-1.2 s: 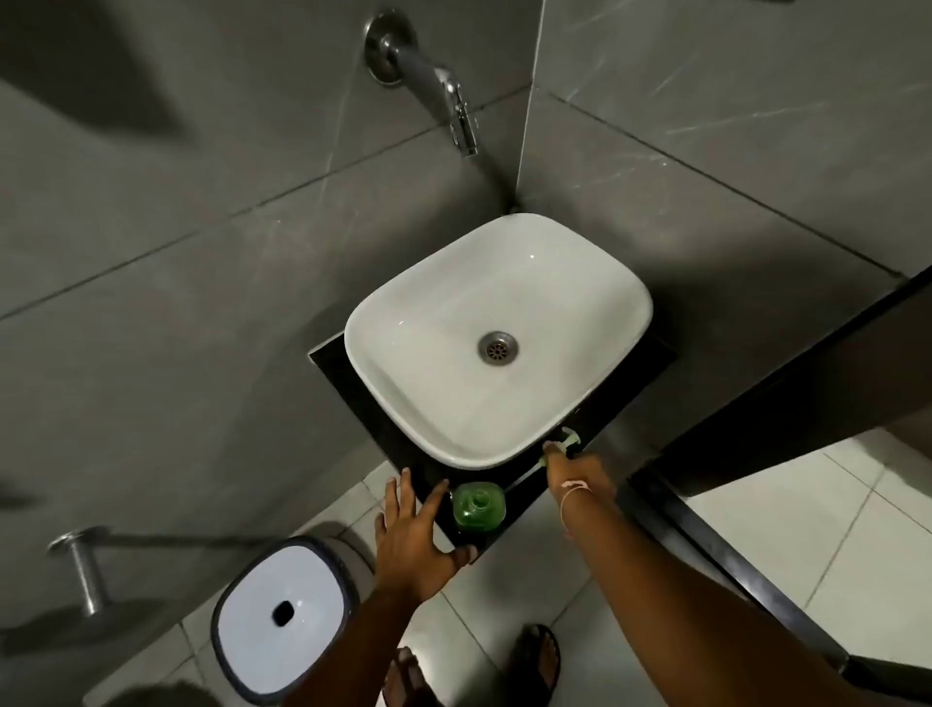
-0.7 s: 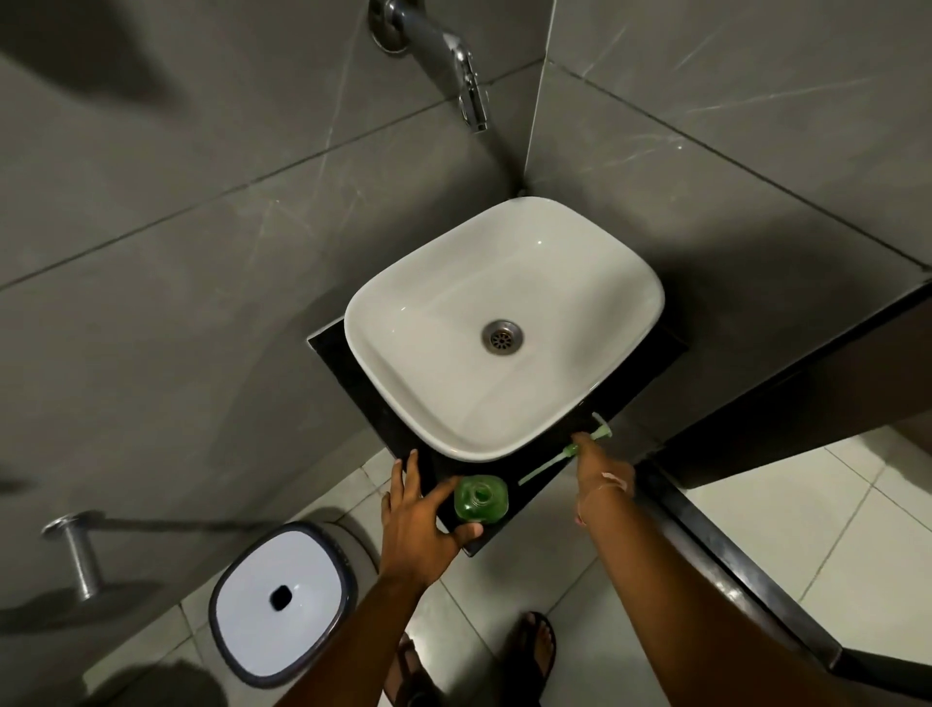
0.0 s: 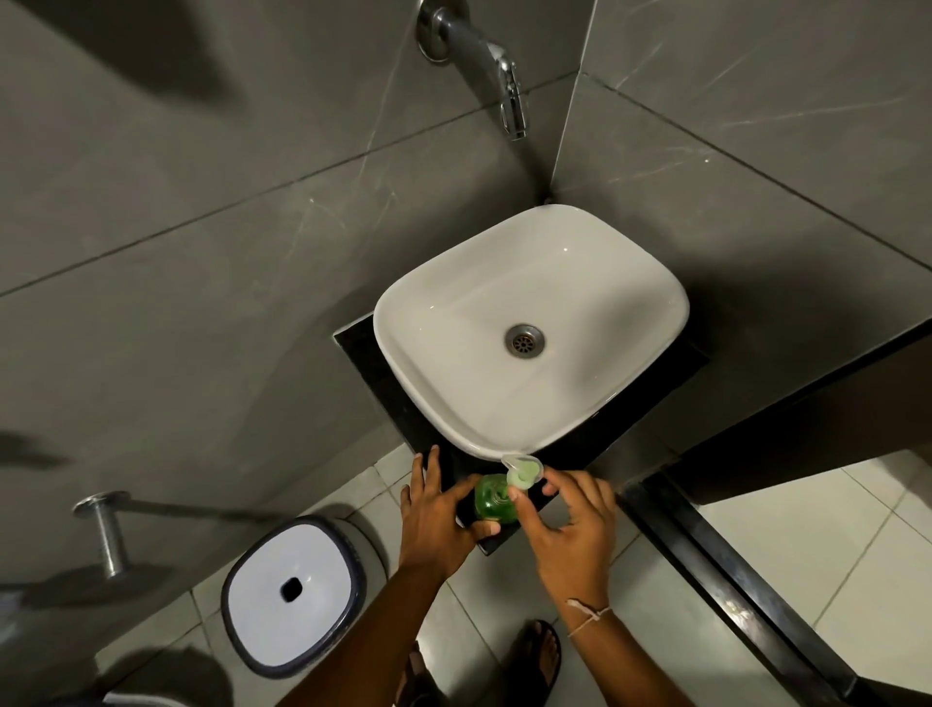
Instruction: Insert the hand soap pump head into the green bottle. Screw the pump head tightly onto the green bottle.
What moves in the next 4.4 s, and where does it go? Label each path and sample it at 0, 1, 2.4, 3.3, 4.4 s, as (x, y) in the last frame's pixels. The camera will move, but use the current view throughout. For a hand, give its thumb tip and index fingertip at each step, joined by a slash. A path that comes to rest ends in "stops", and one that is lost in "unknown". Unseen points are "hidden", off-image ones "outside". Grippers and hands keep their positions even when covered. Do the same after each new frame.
light green soap pump head with tube: (523, 472) (506, 484) stops
right hand: (515, 488)/(531, 470) (488, 504)/(510, 493) (480, 503)/(505, 471) (494, 506)/(509, 486) (493, 504)/(512, 497)

